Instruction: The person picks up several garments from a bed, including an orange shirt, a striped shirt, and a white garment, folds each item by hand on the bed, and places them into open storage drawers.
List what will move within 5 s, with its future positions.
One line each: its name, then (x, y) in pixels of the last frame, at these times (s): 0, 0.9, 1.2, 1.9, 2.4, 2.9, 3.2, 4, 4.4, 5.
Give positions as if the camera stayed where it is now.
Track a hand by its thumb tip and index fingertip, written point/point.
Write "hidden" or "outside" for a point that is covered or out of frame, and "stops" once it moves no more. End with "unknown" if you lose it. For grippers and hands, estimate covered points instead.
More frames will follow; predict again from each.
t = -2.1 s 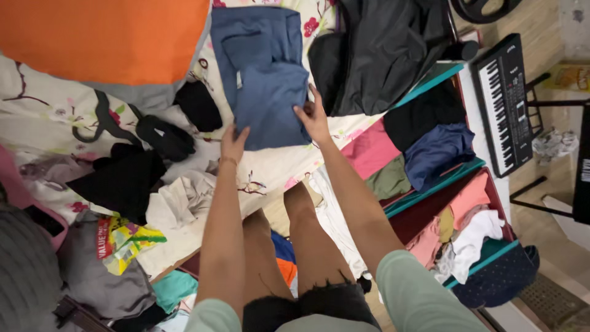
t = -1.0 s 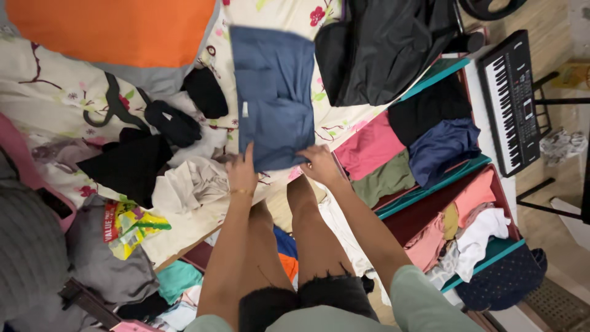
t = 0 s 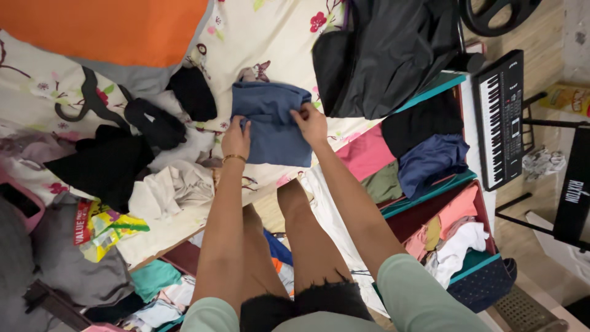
slate blue garment: (272, 124) (266, 115) (238, 176) outside (190, 317) (187, 294) (178, 303) stops
left hand: (249, 121)/(242, 118) (237, 137)/(217, 137) (225, 198)/(221, 198) outside (207, 312)/(211, 301) (190, 299)/(195, 303) (196, 295)/(176, 310) (194, 322)/outside outside outside
right hand: (294, 111)/(302, 112) (272, 151)/(260, 123) (260, 179)/(248, 171) (163, 318)/(172, 317) (174, 325)/(172, 312) (175, 278)/(165, 271) (172, 294)/(154, 305) outside outside outside

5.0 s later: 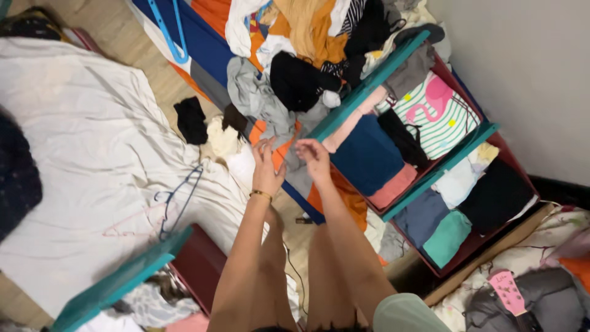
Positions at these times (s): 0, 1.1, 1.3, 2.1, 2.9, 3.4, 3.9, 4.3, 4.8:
mustard orange shirt: (324, 41) (324, 41) (325, 33) (270, 106) outside outside outside outside outside
left hand: (284, 165)/(273, 138) (280, 100)/(271, 80) (289, 95)/(281, 78) (269, 136)/(254, 113) (160, 287)/(177, 269) outside outside outside outside
right hand: (303, 149)/(300, 144) (310, 60)/(315, 47) (312, 49)/(313, 47) (275, 99)/(275, 78) outside outside outside outside outside

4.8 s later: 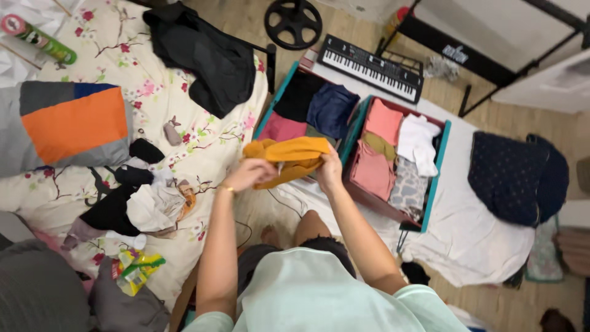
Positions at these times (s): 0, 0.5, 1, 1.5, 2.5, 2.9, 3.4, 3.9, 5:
mustard orange shirt: (289, 157) (293, 139) (247, 128) (200, 110) (207, 129) (255, 135) (247, 131) (253, 118) (252, 147)
left hand: (263, 169)/(272, 169) (281, 150)/(284, 146) (246, 103)/(249, 102) (199, 114)/(176, 76) (241, 108)/(229, 103) (239, 130)/(246, 119) (231, 114)/(242, 104) (233, 122)/(244, 133) (251, 136)/(259, 137)
right hand: (319, 154)/(315, 138) (315, 87)/(305, 79) (274, 135)/(258, 111) (228, 84)/(215, 88) (257, 116)/(250, 113) (264, 107)/(254, 103) (268, 112)/(257, 120) (278, 85)/(264, 89) (251, 122)/(239, 122)

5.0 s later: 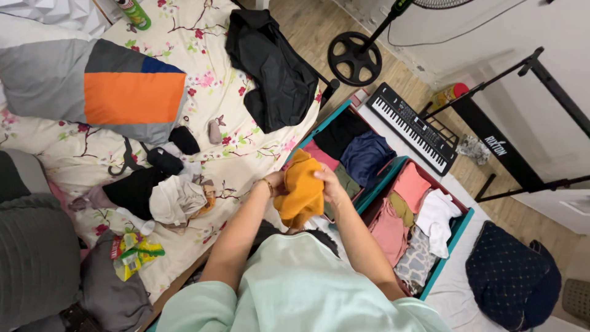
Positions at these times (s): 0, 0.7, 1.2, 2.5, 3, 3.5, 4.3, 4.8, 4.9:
mustard orange shirt: (301, 189) (286, 157) (281, 189) (297, 184) (311, 187) (288, 162) (301, 160) (292, 147) (289, 149)
left hand: (298, 172)/(304, 175) (285, 153)/(288, 153) (287, 176)/(284, 153) (285, 166)/(295, 167) (324, 185)/(331, 178) (281, 130)/(286, 137) (315, 154)/(314, 159) (306, 134)/(319, 119) (310, 141)/(318, 120)
right hand: (315, 173)/(301, 166) (329, 170)/(330, 159) (300, 175)/(291, 168) (314, 163)/(300, 160) (302, 163)/(288, 161) (316, 189)/(317, 179) (328, 152)/(327, 136) (313, 156)/(323, 142) (311, 154)/(317, 138)

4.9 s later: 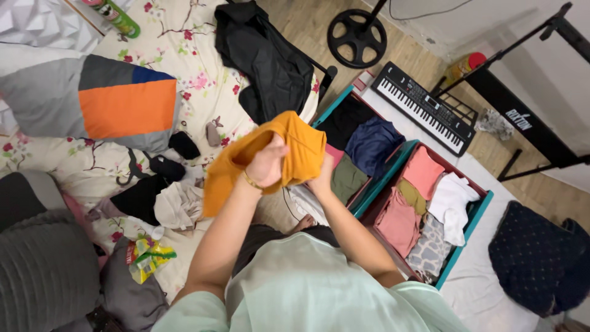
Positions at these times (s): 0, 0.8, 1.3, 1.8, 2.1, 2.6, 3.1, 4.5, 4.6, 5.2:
mustard orange shirt: (272, 155) (294, 184) (302, 215) (300, 203) (294, 193) (235, 154) (213, 130) (225, 71) (222, 45) (250, 74)
left hand: (287, 149)/(298, 123) (267, 156)/(262, 161) (307, 198)/(305, 173) (351, 197)/(349, 185) (323, 166)/(323, 155) (196, 139)/(197, 127) (136, 154)/(138, 149) (131, 44)/(125, 36) (119, 7)/outside (211, 120)/(200, 116)
right hand: (298, 156)/(304, 139) (333, 154)/(328, 158) (304, 184)/(315, 183) (298, 180)/(292, 170) (275, 168)/(271, 163) (273, 137)/(276, 136) (281, 113)/(285, 105) (324, 34)/(320, 29) (327, 7)/(323, 1) (337, 95)/(332, 90)

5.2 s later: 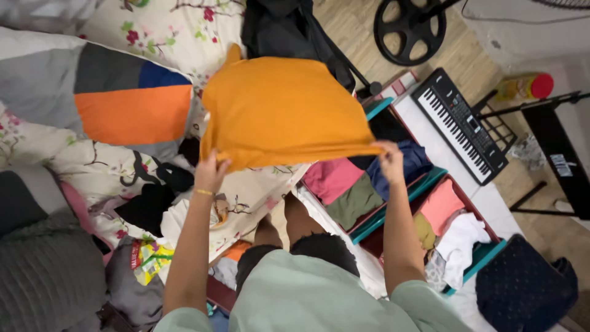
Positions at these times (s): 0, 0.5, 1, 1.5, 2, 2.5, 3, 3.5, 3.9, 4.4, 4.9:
mustard orange shirt: (281, 111) (280, 128) (277, 119) (265, 122) (261, 125) (264, 125) (261, 126) (262, 126) (239, 137) (227, 176) (223, 150)
left hand: (230, 161)/(217, 151) (236, 162)/(224, 143) (235, 103)/(221, 87) (226, 116)/(219, 114) (225, 120)/(221, 120) (227, 116)/(221, 111) (230, 122)/(225, 123) (228, 129)/(223, 124) (231, 151)/(227, 141) (190, 178)/(192, 176) (179, 126)/(176, 122)
right hand: (377, 152)/(373, 144) (356, 146)/(354, 141) (345, 109)/(356, 100) (263, 99)/(262, 92) (253, 98)/(257, 97) (242, 106)/(240, 103) (255, 86)/(250, 75) (230, 131)/(231, 127) (235, 131)/(233, 128) (262, 169)/(259, 149) (255, 117)/(250, 106)

